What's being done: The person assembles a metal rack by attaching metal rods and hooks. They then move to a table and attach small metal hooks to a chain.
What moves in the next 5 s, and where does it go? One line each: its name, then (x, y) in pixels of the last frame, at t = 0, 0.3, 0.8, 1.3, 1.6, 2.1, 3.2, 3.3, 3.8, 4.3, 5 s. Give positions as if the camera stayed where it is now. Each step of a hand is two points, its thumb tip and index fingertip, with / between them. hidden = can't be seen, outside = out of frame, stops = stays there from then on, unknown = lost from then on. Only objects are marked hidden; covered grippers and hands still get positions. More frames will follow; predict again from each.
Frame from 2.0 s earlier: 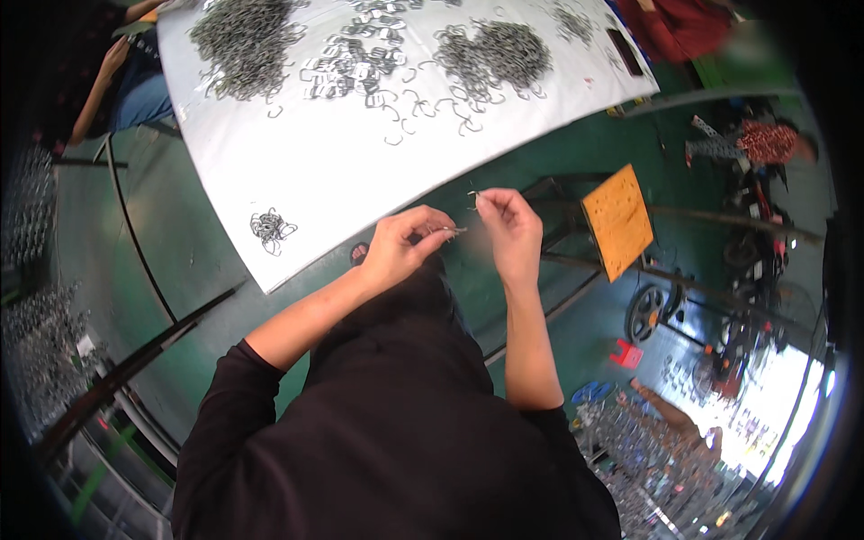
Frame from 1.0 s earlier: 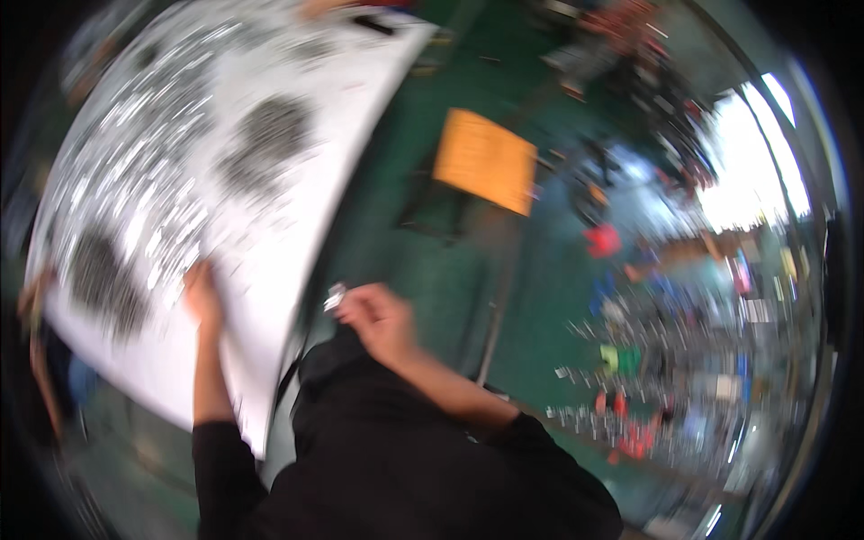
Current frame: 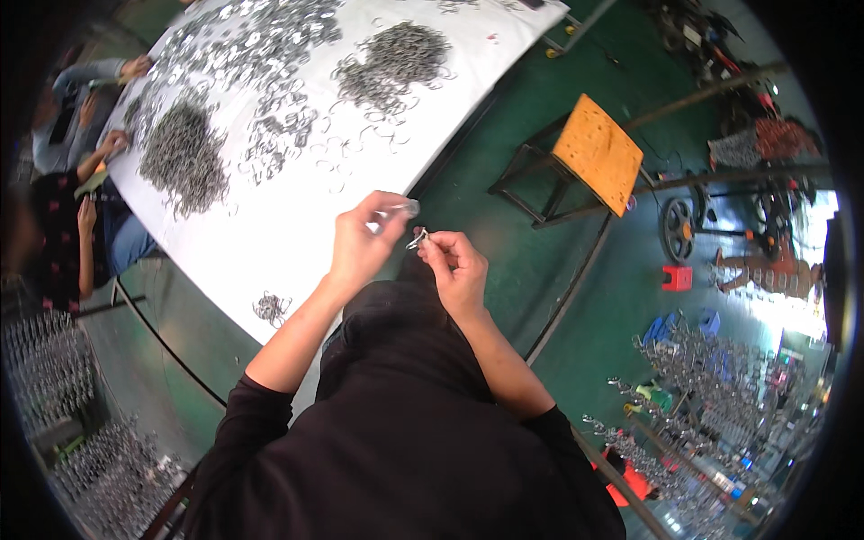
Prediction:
chain of metal buckles and hooks: (417, 240) (406, 229) (407, 216) (400, 212) (394, 216) (400, 216) (397, 207) (399, 206) (398, 209) (393, 212) (387, 218)
curved wire hook: (398, 139) (398, 139) (398, 139) (391, 146) (408, 204) hidden hidden hidden hidden hidden hidden
curved wire hook: hidden hidden hidden hidden hidden hidden hidden hidden (395, 132) (408, 192) hidden
left hand: (397, 212)/(401, 203) (406, 221)/(408, 206) (403, 223)/(406, 211) (400, 223)/(399, 211) (392, 223)/(387, 213) (346, 187)/(343, 174) (390, 205)/(387, 201) (392, 209)/(390, 203) (395, 219)/(393, 213) (389, 218)/(385, 211) (305, 161)/(293, 157)
right hand: (428, 242)/(431, 240) (418, 235)/(421, 233) (433, 204)/(434, 199) (399, 151)/(405, 148) (419, 202)/(429, 194) (424, 217)/(440, 211) (406, 213)/(416, 209) (407, 213)/(416, 206) (396, 127)/(403, 124) (413, 184)/(421, 176) (412, 215)/(434, 214)

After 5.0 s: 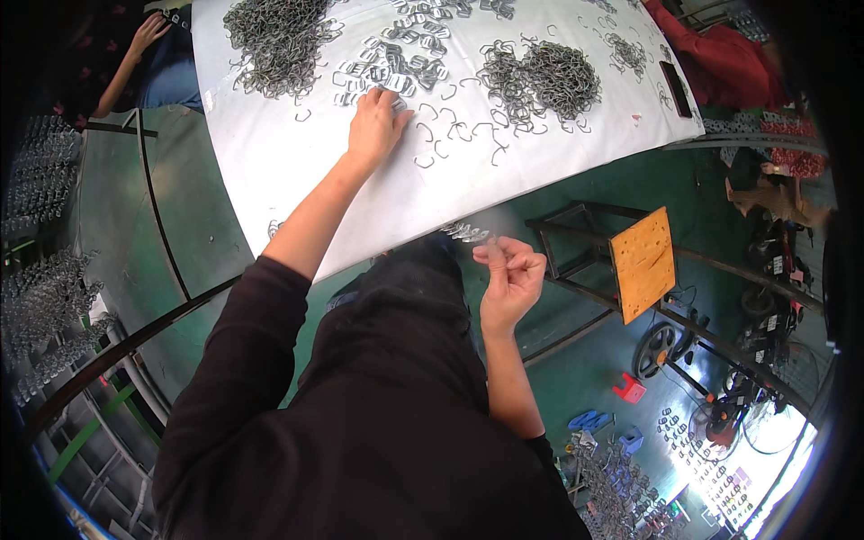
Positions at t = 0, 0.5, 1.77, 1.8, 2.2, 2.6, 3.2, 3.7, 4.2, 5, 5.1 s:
chain of metal buckles and hooks: (466, 234) (461, 231) (437, 241) (440, 242) (462, 237) (467, 232) (452, 240) stops
flat metal buckle: (393, 103) (453, 189) hidden hidden hidden hidden hidden hidden hidden hidden hidden
flat metal buckle: hidden hidden hidden hidden hidden (402, 82) (433, 165) (455, 231) hidden hidden hidden
curved wire hook: hidden hidden hidden hidden hidden hidden hidden hidden (484, 129) (468, 235) (468, 236)
left hand: (406, 112)/(396, 99) (447, 187)/(452, 178) (436, 243)/(437, 234) (437, 243)/(438, 234) (444, 214)/(447, 203) (387, 81)/(406, 70) (423, 164)/(428, 153) (446, 236)/(450, 227) stops
right hand: (491, 247)/(511, 260) (476, 241)/(493, 251) (473, 233)/(491, 233) (472, 242)/(491, 242) (480, 246)/(500, 264) (485, 249)/(505, 265) (467, 249)/(482, 265) (461, 244)/(475, 258) (480, 150)/(484, 150) (479, 239)/(493, 239) (478, 241)/(492, 243)

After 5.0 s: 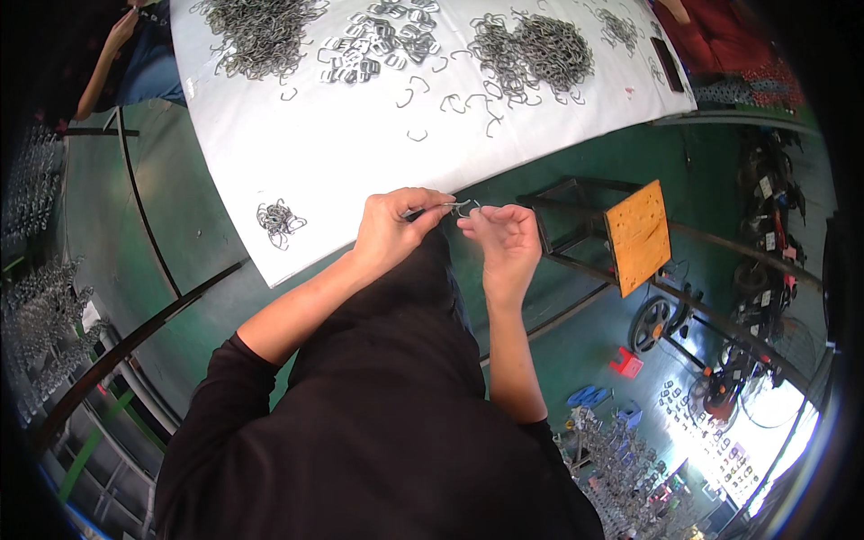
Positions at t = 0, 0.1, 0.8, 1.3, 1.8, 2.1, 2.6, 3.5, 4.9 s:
chain of metal buckles and hooks: (450, 207) (452, 208) (460, 205) (467, 202) (475, 201) (470, 197) (461, 200) (459, 211) (471, 199)
curved wire hook: hidden hidden hidden hidden hidden (486, 89) (490, 173) hidden hidden
left hand: (440, 211)/(445, 199) (441, 210)/(446, 200) (399, 63)/(399, 52) (475, 186)/(476, 180) (472, 206)/(475, 196) (461, 211)/(472, 196) (451, 205)/(451, 195) (368, 72)/(362, 64) (467, 220)/(475, 211)
right hand: (479, 209)/(494, 209) (479, 212)/(493, 214) (479, 223)/(496, 239) (477, 211)/(489, 225) (511, 118)/(515, 117) (487, 88)/(492, 85) (498, 174)/(504, 171) (480, 227)/(493, 241) (499, 102)/(515, 86)

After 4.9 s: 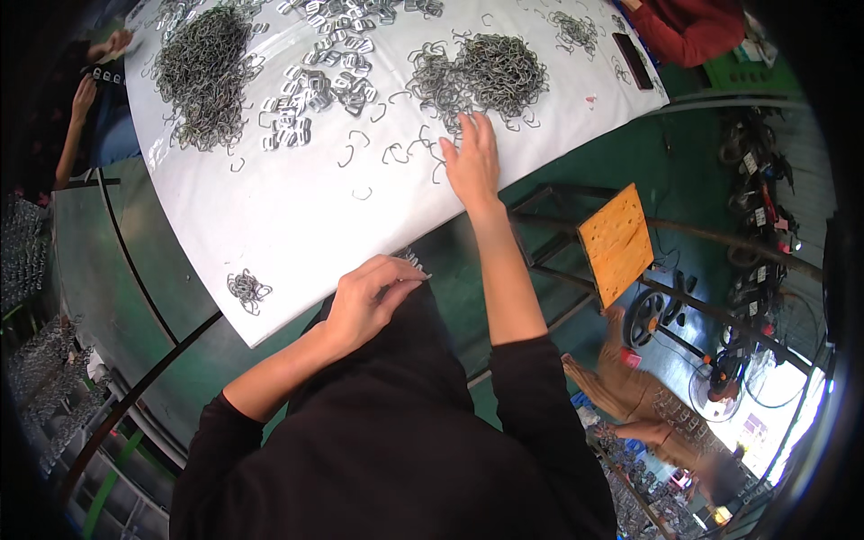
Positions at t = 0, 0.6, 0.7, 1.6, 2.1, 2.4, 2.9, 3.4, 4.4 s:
chain of metal buckles and hooks: (413, 263) (406, 261) (405, 263) (389, 277) (384, 284) (381, 286) (380, 284) (383, 278) (393, 275)
curved wire hook: hidden hidden hidden hidden (400, 163) (438, 171) (428, 188) stops
left hand: (411, 284)/(417, 275) (414, 290)/(421, 277) (411, 288)/(418, 275) (395, 298)/(400, 287) (389, 305)/(394, 296) (385, 306)/(389, 296) (384, 302)/(390, 293) (385, 297)/(389, 287) (394, 292)/(397, 282)
right hand: (444, 142)/(460, 121) (405, 154)/(401, 143) (411, 157)/(405, 146) (389, 133)/(390, 128) (408, 157)/(411, 152) (447, 162)/(449, 157) (437, 137)/(439, 133) (432, 145)/(433, 141) (436, 146)/(429, 138)

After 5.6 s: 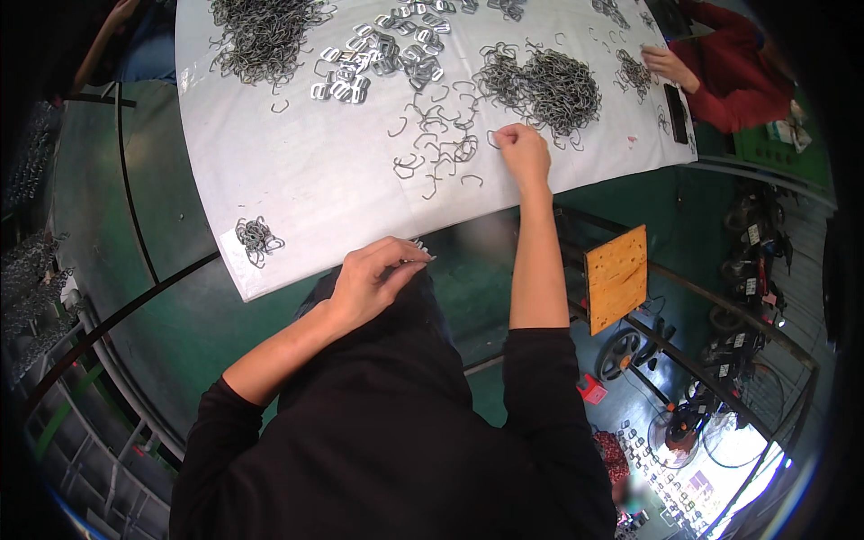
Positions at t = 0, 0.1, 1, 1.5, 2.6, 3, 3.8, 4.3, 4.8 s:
chain of metal buckles and hooks: (423, 250) (423, 251) (436, 265) (425, 261) (425, 264) (424, 253) (430, 250) stops
curved wire hook: (493, 139) (485, 138) (452, 261) hidden hidden hidden hidden hidden hidden
flat metal buckle: hidden hidden hidden (319, 87) (425, 262) hidden hidden hidden hidden
curved wire hook: hidden hidden hidden hidden hidden hidden (462, 94) (467, 147) (473, 211)
left hand: (416, 266)/(423, 256) (417, 268)/(424, 258) (423, 264)/(428, 258) (326, 90)/(314, 79) (415, 267)/(425, 257) (420, 274)/(430, 263) (429, 278)/(442, 266) (418, 260)/(426, 252) (424, 254)/(429, 247)
right hand: (501, 136)/(504, 134) (488, 138)/(492, 138) (454, 270)/(464, 275) (446, 283)/(458, 299) (425, 274)/(433, 281) (470, 155)/(481, 145) (468, 100)/(470, 95) (482, 143)/(494, 138) (477, 215)/(492, 207)

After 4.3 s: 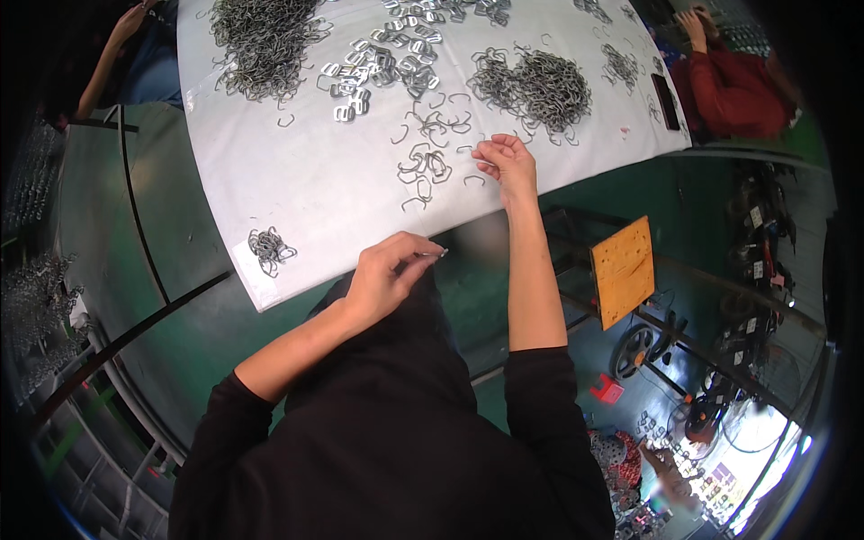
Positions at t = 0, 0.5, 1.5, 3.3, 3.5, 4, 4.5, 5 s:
chain of metal buckles and hooks: (439, 252) (441, 252) (437, 262) (460, 238) (457, 235) (452, 234) (447, 243) (437, 244)
curved wire hook: (467, 150) (477, 209) hidden hidden hidden hidden hidden hidden
clump of wire hooks: hidden (495, 84) (495, 84) (500, 89) (514, 95) (491, 89) (496, 95) (496, 95)
left hand: (428, 258)/(436, 249) (434, 252)/(437, 245) (346, 113)/(335, 105) (468, 269)/(478, 254) (471, 269)/(480, 255) (466, 267)/(475, 254) (460, 275)/(470, 262) (450, 278)/(460, 264)
right hand: (481, 145)/(492, 140) (481, 212)/(495, 204) (461, 276)/(480, 280) (510, 100)/(506, 85) (533, 98)/(534, 91) (511, 110)/(500, 86) (455, 171)/(448, 148) (450, 150)/(442, 130)

